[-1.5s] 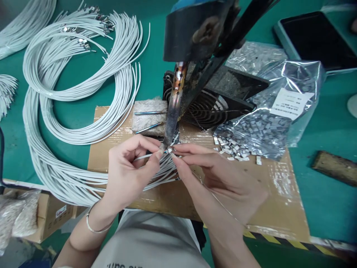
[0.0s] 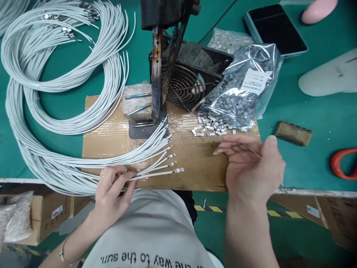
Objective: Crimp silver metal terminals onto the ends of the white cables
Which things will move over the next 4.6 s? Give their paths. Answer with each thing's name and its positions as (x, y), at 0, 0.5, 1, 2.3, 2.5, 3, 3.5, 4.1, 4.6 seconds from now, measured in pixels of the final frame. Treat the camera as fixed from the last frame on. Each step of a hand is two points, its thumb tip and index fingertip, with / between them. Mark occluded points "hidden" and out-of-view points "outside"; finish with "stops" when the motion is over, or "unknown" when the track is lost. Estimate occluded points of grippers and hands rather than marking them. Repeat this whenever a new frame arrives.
thin solder wire: (251, 150) (253, 154) (257, 161) (204, 173) (204, 173) (208, 176) (192, 181) (232, 173) (209, 165)
white cable: (146, 176) (139, 201) hidden hidden hidden hidden hidden hidden hidden
white cable: hidden hidden hidden (105, 177) (105, 176) (107, 177) (108, 172) (135, 169) (137, 162)
silver metal terminal: (179, 170) (167, 203) hidden hidden hidden hidden hidden hidden hidden
silver metal terminal: hidden hidden hidden hidden hidden hidden hidden (194, 152) (174, 150)
left hand: (130, 175)/(136, 173) (132, 200)/(135, 200) (117, 164)/(122, 163) (165, 160)/(159, 171) (163, 159)/(160, 172) (162, 164)/(160, 170) (164, 153)/(160, 162) (158, 155)/(152, 162) (161, 155)/(153, 156)
right hand: (267, 133)/(227, 140) (266, 135)/(225, 140) (226, 133)/(216, 137) (168, 161)/(166, 158) (167, 163)/(166, 159) (170, 162)/(169, 167) (167, 162)/(162, 162) (196, 147)/(196, 147) (176, 147)/(174, 149)

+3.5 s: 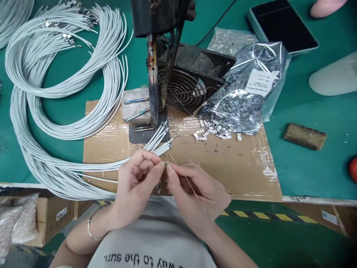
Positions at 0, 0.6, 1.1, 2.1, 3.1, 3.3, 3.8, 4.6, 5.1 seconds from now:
thin solder wire: (193, 191) (236, 183) (211, 174) (205, 166) (204, 169) (202, 169) (206, 171) (204, 163) (204, 162)
white cable: (106, 180) (135, 176) (136, 169) (142, 162) (143, 160) (142, 159) (136, 149) (135, 140) (134, 139)
silver metal terminal: hidden (195, 159) (175, 157) (165, 156) (165, 154) (166, 153) (158, 140) (158, 130) (157, 129)
left hand: (164, 160)/(160, 169) (157, 162)/(152, 169) (161, 162)/(153, 163) (158, 157)/(154, 162) (160, 154)/(156, 160) (160, 153)/(157, 158) (156, 144)/(151, 147) (156, 134)/(150, 135) (153, 132)/(148, 135)
right hand: (167, 169)/(162, 169) (197, 153)/(198, 154) (177, 153)/(174, 155) (165, 151)/(164, 152) (167, 152)/(163, 153) (173, 148)/(165, 147) (180, 147)/(182, 157) (169, 140)/(175, 149) (169, 140)/(173, 148)

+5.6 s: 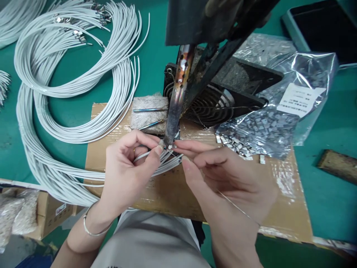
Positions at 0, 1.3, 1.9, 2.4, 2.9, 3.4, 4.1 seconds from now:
thin solder wire: (229, 201) (226, 201) (225, 201) (226, 203) (225, 203) (222, 204) (273, 186)
white cable: (142, 156) (142, 157) (142, 158) (142, 158) (143, 158) (142, 159) (158, 212)
silver metal terminal: (170, 147) (170, 148) (170, 149) (170, 150) (171, 150) (169, 151) (188, 205)
left hand: (164, 149)/(159, 154) (163, 150)/(159, 155) (165, 151)/(160, 155) (165, 151)/(160, 156) (164, 151)/(161, 157) (167, 152)/(161, 158) (149, 200)/(160, 197)
right hand: (181, 159)/(187, 171) (179, 162)/(186, 171) (179, 161)/(186, 170) (178, 160)/(184, 168) (178, 160)/(183, 165) (176, 163)/(181, 171) (311, 178)/(244, 159)

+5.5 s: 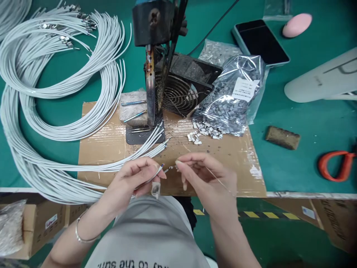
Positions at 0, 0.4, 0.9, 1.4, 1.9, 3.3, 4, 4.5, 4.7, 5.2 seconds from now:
thin solder wire: (214, 176) (198, 178) (199, 179) (201, 183) (187, 180) (209, 166) (200, 173) (197, 173) (202, 177) (200, 170)
white cable: (146, 182) (101, 187) (103, 185) (143, 169) (101, 183) (140, 162) (141, 163) (140, 161) (139, 158) (135, 148)
silver metal terminal: hidden hidden hidden hidden hidden (174, 156) (161, 157) (160, 156) (163, 153) (156, 141)
left hand: (162, 162)/(162, 178) (160, 163)/(154, 174) (159, 164)/(154, 172) (156, 165)/(156, 173) (157, 159)/(155, 169) (153, 158)/(153, 162) (154, 158)/(154, 161) (155, 158)/(155, 159) (154, 154)/(154, 157) (148, 142)/(148, 146)
right hand: (177, 161)/(179, 164) (165, 168)/(160, 165) (165, 166)/(160, 169) (166, 167)/(158, 173) (163, 165)/(158, 168) (174, 152)/(174, 153) (164, 154)/(160, 152) (166, 154)/(159, 152) (182, 149)/(168, 139) (171, 149)/(175, 155)

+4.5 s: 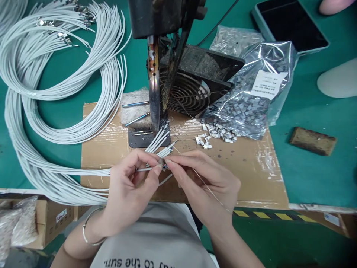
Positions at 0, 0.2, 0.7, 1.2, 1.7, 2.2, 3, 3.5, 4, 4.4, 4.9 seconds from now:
thin solder wire: (208, 187) (214, 192) (211, 185) (208, 179) (207, 175) stops
white cable: (143, 170) (142, 166) (137, 155) (136, 147) stops
silver metal terminal: (165, 165) (168, 161) (159, 147) (158, 139) stops
left hand: (159, 165)/(159, 168) (158, 161)/(158, 166) (152, 148)/(152, 153) (153, 143)/(149, 144) (152, 138)/(148, 141) stops
right hand: (171, 161)/(164, 161) (190, 156)/(174, 145) (177, 156)/(182, 165) (170, 148)/(173, 155) (169, 144)/(173, 153) (168, 144)/(172, 154) (168, 145)/(172, 153) (168, 145)/(172, 153) (167, 145)/(172, 152) stops

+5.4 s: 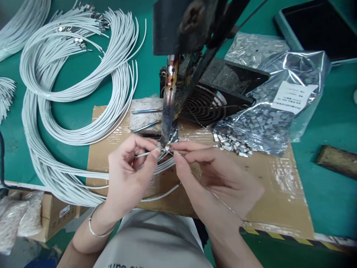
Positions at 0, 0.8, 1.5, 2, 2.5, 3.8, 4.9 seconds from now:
thin solder wire: (216, 197) (214, 201) (215, 190) hidden hidden (266, 210) (226, 216)
white cable: (142, 155) (142, 155) (144, 164) (148, 188) (153, 200) (180, 204) hidden
silver metal terminal: (167, 147) (167, 149) (169, 158) (178, 182) (186, 206) (192, 203) hidden
left hand: (161, 150)/(158, 153) (158, 149)/(158, 154) (160, 160)/(159, 165) (166, 180)/(164, 188) (174, 200)/(172, 208) (174, 189)/(171, 195) (174, 196)/(163, 203)
right hand: (176, 157)/(178, 164) (175, 159)/(175, 165) (242, 150)/(228, 151) (328, 173)/(241, 155) (336, 183)/(234, 164) (212, 170)/(220, 176) (173, 200)/(174, 205)

